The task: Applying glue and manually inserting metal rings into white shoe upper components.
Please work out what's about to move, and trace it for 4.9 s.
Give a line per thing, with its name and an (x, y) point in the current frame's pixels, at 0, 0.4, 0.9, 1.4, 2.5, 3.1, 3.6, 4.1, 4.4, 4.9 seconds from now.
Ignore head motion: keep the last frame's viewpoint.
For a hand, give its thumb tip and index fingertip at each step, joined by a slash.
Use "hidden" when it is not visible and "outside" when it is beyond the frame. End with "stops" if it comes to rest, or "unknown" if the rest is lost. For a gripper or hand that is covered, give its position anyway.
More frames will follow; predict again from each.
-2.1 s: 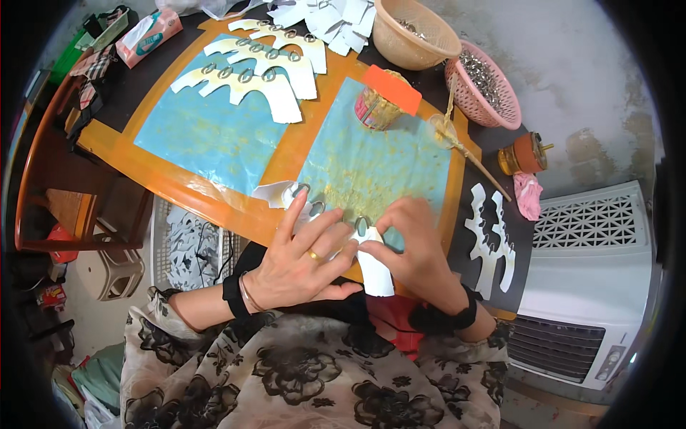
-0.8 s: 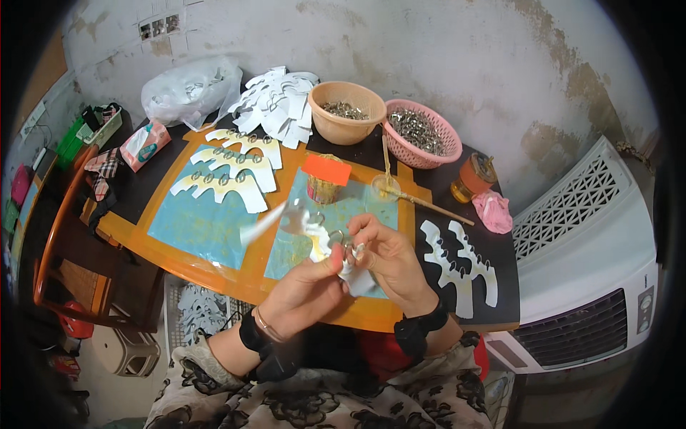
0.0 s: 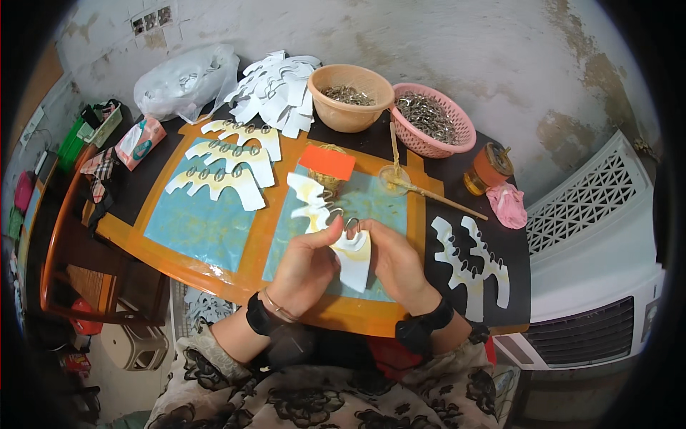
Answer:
white shoe upper piece with metal rings: (330, 227) (313, 228) (305, 238) (307, 238) (342, 276) (333, 277) (351, 266) (332, 268) (415, 277) (438, 271)
left hand: (335, 218)/(346, 215) (344, 241)/(349, 231) (332, 242)/(335, 241) (329, 238)/(340, 248) (355, 288)/(354, 295) (340, 282)/(345, 282) (344, 295)/(337, 286) (319, 255)/(322, 246) (342, 273)/(361, 273) (348, 286)/(355, 289)
right hand: (371, 225)/(354, 234) (349, 252)/(348, 248) (344, 263)/(350, 255) (349, 257)/(353, 257) (347, 248)/(355, 256) (409, 207)/(356, 247) (339, 259)/(347, 277) (326, 275)/(321, 249) (411, 288)/(404, 262) (436, 276)/(432, 255)

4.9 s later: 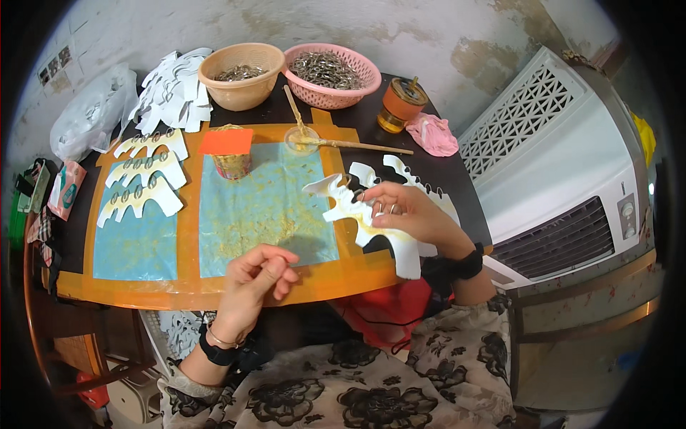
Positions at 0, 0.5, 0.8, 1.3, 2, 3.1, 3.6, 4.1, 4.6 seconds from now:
white shoe upper piece with metal rings: (362, 216) (377, 206) (394, 202) (404, 192) (423, 208) (423, 208) (423, 208) (421, 206) (433, 197)
white shoe upper piece with metal rings: (138, 199) (138, 199) (138, 199) (151, 192) (153, 192) (140, 195) (237, 246) (244, 249) (244, 246)
left hand: (282, 259)/(291, 259) (193, 259)/(221, 280) (178, 241)/(178, 232) (119, 213)/(114, 212) (121, 210)/(117, 213) (103, 199)/(105, 191) (184, 240)/(187, 232) (184, 244)/(188, 239) (189, 232)/(196, 230)
right hand: (373, 223)/(362, 204) (385, 220)/(396, 192) (418, 212)/(415, 183) (427, 184)/(424, 171) (451, 172)/(455, 173) (177, 189)/(170, 186) (336, 242)/(328, 242) (427, 211)/(431, 195) (447, 190)/(447, 179)

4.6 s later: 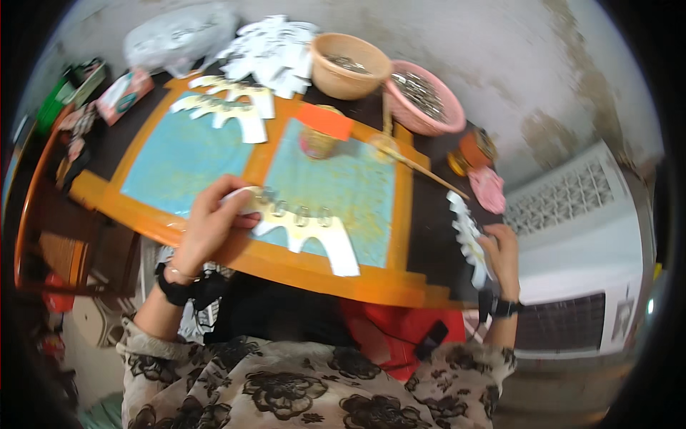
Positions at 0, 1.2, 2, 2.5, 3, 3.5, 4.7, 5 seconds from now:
white shoe upper piece with metal rings: (300, 225) (285, 217) (284, 216) (283, 217) (281, 221) (270, 235) (255, 238) (254, 236)
left hand: (245, 192)/(251, 192) (260, 205)/(262, 196) (263, 196)/(250, 179) (258, 200)/(247, 178) (261, 199)/(250, 180) (248, 230)/(248, 189) (246, 249)/(252, 233) (246, 250)/(250, 234)
right hand: (482, 240)/(485, 230) (269, 190)/(268, 190) (272, 186)/(261, 181) (272, 186)/(273, 183) (268, 193)/(269, 190) (257, 222)/(261, 216) (267, 230)/(260, 221) (267, 229)/(262, 222)

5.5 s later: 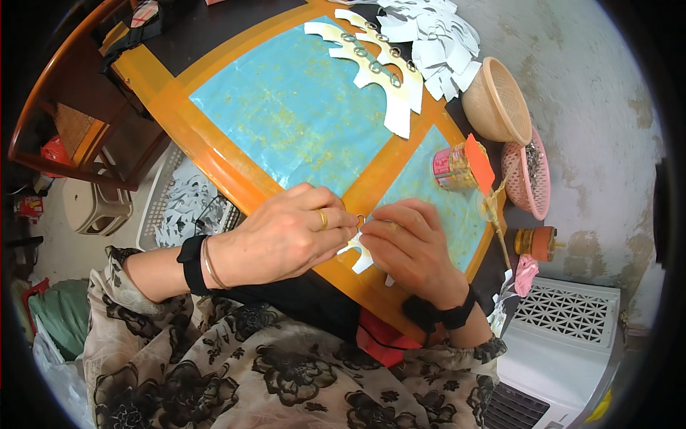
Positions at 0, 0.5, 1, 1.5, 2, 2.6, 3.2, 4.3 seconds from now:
left hand: (338, 248)/(351, 234) (338, 250)/(353, 234) (335, 252)/(352, 237) (334, 236)/(352, 220) (343, 227)/(355, 224) (312, 233)/(337, 222) (308, 232)/(339, 227) (333, 217)/(333, 199)
right hand: (376, 248)/(370, 238) (378, 259)/(379, 254) (380, 259)/(374, 243) (377, 249)/(369, 229) (380, 246)/(380, 236) (369, 253)/(358, 238) (364, 258)/(359, 250) (361, 258)/(358, 250)

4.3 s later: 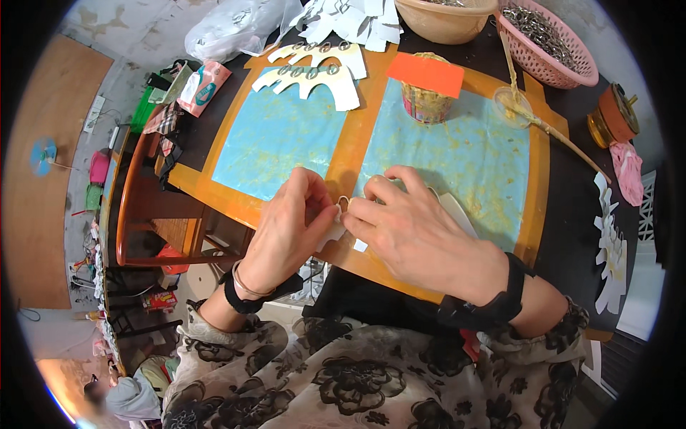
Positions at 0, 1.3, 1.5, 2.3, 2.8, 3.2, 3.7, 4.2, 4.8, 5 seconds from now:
white shoe upper piece with metal rings: (357, 234) (356, 235) (356, 235) (366, 229) (367, 232) (365, 238) (367, 228) (371, 227) stops
left hand: (332, 210)/(318, 196) (327, 221)/(328, 212) (325, 221)/(328, 213) (344, 224)/(340, 208) (341, 228)/(341, 215) (332, 240)/(341, 225) (353, 256)/(345, 230) (344, 243)/(345, 240) (349, 249)/(340, 231) (346, 228)/(328, 209)
right hand: (368, 237)/(367, 230) (378, 238)/(358, 221) (376, 235)/(363, 223) (358, 216)/(359, 212) (363, 217)/(366, 216) (369, 233)/(364, 230) (381, 247)/(371, 229) (384, 249)/(378, 233) (378, 251)/(367, 226) (382, 254)/(364, 228)

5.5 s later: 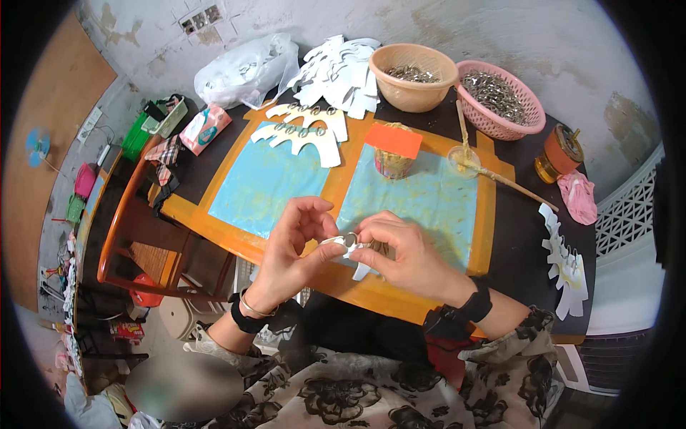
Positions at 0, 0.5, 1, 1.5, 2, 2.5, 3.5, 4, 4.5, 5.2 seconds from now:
white shoe upper piece with metal rings: (361, 255) (359, 249) (370, 223) (365, 231) (364, 237) (364, 236) (370, 238) (371, 247) (365, 253) (368, 245)
left hand: (342, 249)/(328, 209) (349, 230)/(351, 230) (306, 184)/(354, 195) (349, 209)/(355, 201) (340, 207)/(355, 210) (333, 199)/(352, 205) (356, 246)/(363, 232) (360, 237)/(357, 226) (349, 235)/(341, 224) (352, 238)/(343, 222)
right hand: (355, 256)/(364, 243) (360, 251)/(371, 246) (372, 228)/(378, 230) (368, 227)/(371, 233) (370, 227)/(367, 241) (370, 222)/(364, 230) (373, 220)/(376, 225) (372, 228)/(375, 229) (369, 225)/(360, 228) (367, 227)/(368, 222)

